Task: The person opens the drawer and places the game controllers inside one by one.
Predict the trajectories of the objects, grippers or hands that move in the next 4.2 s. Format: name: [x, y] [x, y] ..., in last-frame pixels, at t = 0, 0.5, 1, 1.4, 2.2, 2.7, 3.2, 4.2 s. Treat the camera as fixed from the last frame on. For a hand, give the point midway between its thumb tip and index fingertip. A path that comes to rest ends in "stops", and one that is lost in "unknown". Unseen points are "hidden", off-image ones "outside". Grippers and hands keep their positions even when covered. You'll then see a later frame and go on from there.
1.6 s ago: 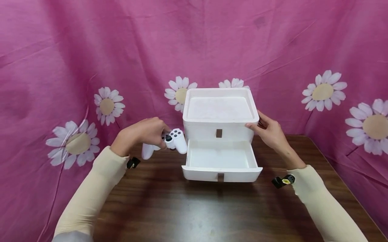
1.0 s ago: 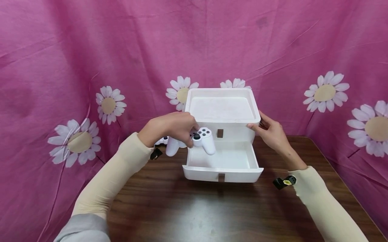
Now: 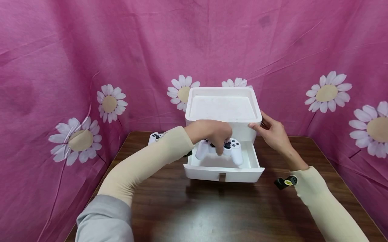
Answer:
white game controller: [219, 148] [223, 153] stops
left hand: [224, 148] [228, 155] [228, 159] [229, 159] [242, 154] [228, 170] [224, 185] [234, 183]

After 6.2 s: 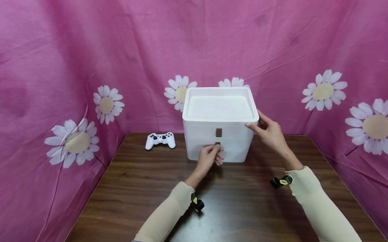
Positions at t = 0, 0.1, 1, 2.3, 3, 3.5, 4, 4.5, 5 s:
white drawer with brown tab: [218, 157] [218, 157] [218, 157] [217, 158] [218, 166] [219, 172] stops
left hand: [226, 148] [225, 150] [223, 162] [225, 164] [227, 177] [228, 189] [228, 192] [221, 194] [194, 156]

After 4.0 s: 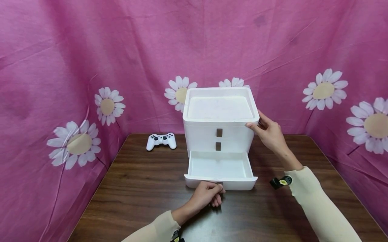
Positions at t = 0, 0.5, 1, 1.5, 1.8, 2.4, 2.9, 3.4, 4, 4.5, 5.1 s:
left hand: [229, 192] [222, 194] [194, 156] [173, 129] [168, 124] [167, 132] [166, 139] stops

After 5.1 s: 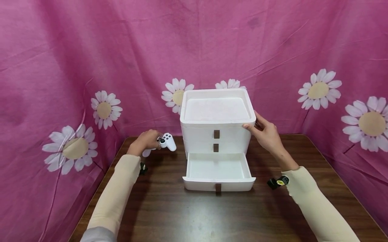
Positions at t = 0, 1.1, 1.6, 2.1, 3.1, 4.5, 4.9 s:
white game controller: [159, 143] [162, 145] [168, 146] [185, 147] [210, 152] [219, 164] [217, 167]
left hand: [164, 144] [168, 145] [176, 148] [192, 151] [217, 154] [224, 165] [224, 170]

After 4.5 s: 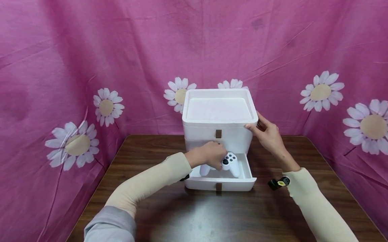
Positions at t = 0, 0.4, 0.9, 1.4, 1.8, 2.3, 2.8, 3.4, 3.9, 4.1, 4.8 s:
white drawer with brown tab: [219, 177] [219, 177] [219, 177] [219, 177] [219, 177] [219, 177] [219, 177] [219, 177] [219, 177] [219, 176] [217, 167]
left hand: [225, 165] [225, 170] [224, 170] [230, 167] [228, 168] [222, 179] [221, 193] [225, 198] [228, 195] [228, 193] [225, 177]

